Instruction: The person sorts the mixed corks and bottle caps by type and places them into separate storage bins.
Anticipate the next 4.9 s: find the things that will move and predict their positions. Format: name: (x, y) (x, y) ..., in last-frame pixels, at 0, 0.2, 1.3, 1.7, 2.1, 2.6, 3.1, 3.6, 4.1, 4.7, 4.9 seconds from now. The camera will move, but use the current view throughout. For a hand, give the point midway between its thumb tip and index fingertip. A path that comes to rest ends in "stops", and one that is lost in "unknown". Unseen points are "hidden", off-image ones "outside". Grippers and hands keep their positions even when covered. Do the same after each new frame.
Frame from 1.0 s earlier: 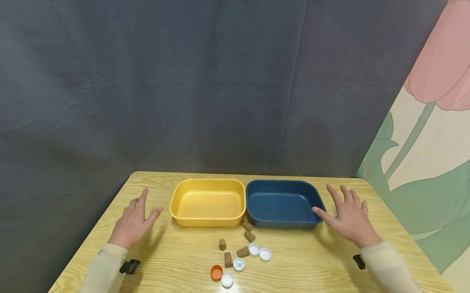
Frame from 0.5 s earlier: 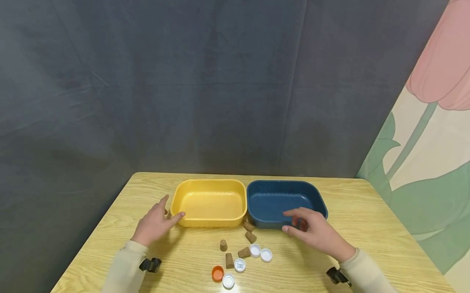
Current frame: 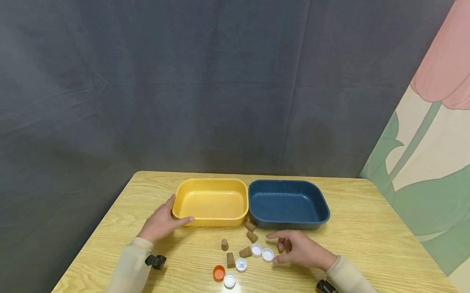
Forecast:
white bottle cap: (268, 255) (268, 255) (267, 252) (267, 251) (268, 241) (275, 209) (271, 192) (265, 192) (262, 195) stops
left hand: (191, 205) (191, 204) (191, 202) (182, 197) stops
right hand: (274, 250) (274, 254) (271, 257) (271, 257) (273, 245) (279, 215) (275, 197) (269, 195) stops

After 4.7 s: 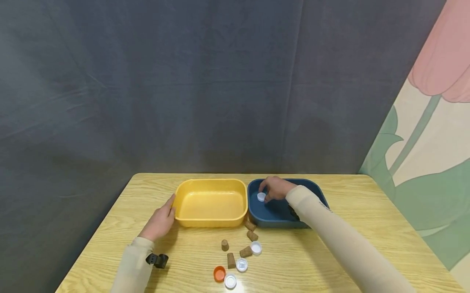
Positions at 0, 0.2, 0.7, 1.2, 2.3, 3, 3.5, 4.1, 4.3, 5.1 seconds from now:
brown cork: (246, 251) (246, 251) (246, 251) (246, 251) (246, 251) (245, 251) (245, 250) (244, 247) (243, 240) (234, 211)
right hand: (268, 198) (267, 196) (260, 201) (252, 236) (253, 253) (251, 254) (252, 251) (251, 249) (250, 242) (239, 213)

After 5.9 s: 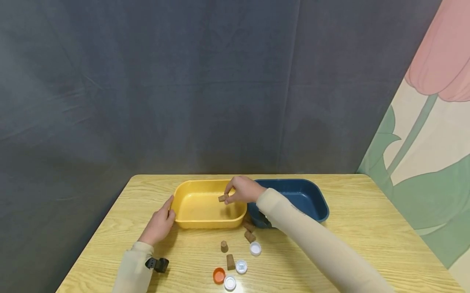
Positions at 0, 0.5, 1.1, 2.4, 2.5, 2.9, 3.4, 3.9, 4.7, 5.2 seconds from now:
right hand: (230, 201) (231, 203) (232, 204) (240, 227) (241, 231) (251, 245) (258, 250) stops

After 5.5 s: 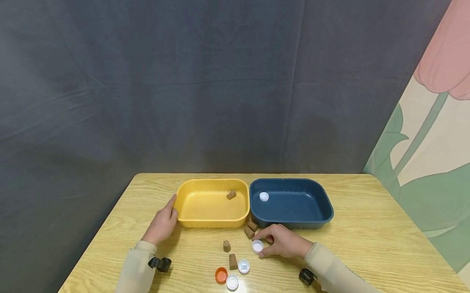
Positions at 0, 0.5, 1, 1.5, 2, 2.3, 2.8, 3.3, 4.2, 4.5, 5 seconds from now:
white bottle cap: (258, 247) (258, 249) (262, 235) (271, 215) (277, 202) (278, 195) (280, 191) (281, 191) (281, 196) (281, 201) (281, 201)
right hand: (260, 250) (261, 253) (266, 239) (274, 218) (280, 205) (281, 199) stops

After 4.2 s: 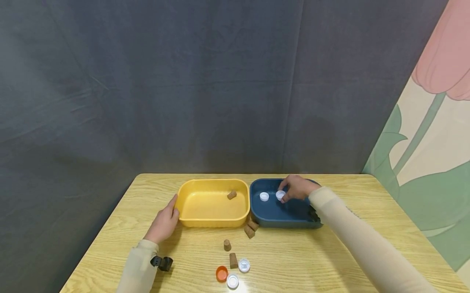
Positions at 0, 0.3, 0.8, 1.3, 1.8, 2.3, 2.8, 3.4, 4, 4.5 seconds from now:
right hand: (285, 198) (285, 198) (284, 197) (269, 209) (253, 237) (244, 253) (239, 261) stops

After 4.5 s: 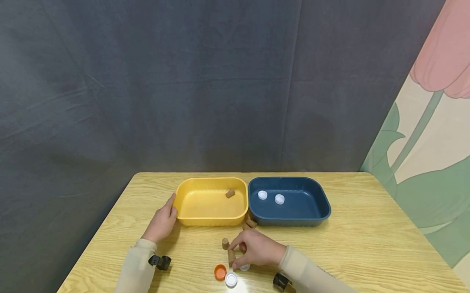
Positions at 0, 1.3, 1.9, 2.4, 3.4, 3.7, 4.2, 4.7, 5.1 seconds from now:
brown cork: (231, 257) (231, 219) (227, 206) (225, 201) (226, 204) (236, 211) stops
right hand: (235, 260) (235, 221) (231, 209) (229, 207) (230, 206) (231, 203) (231, 203) (233, 211) (237, 228)

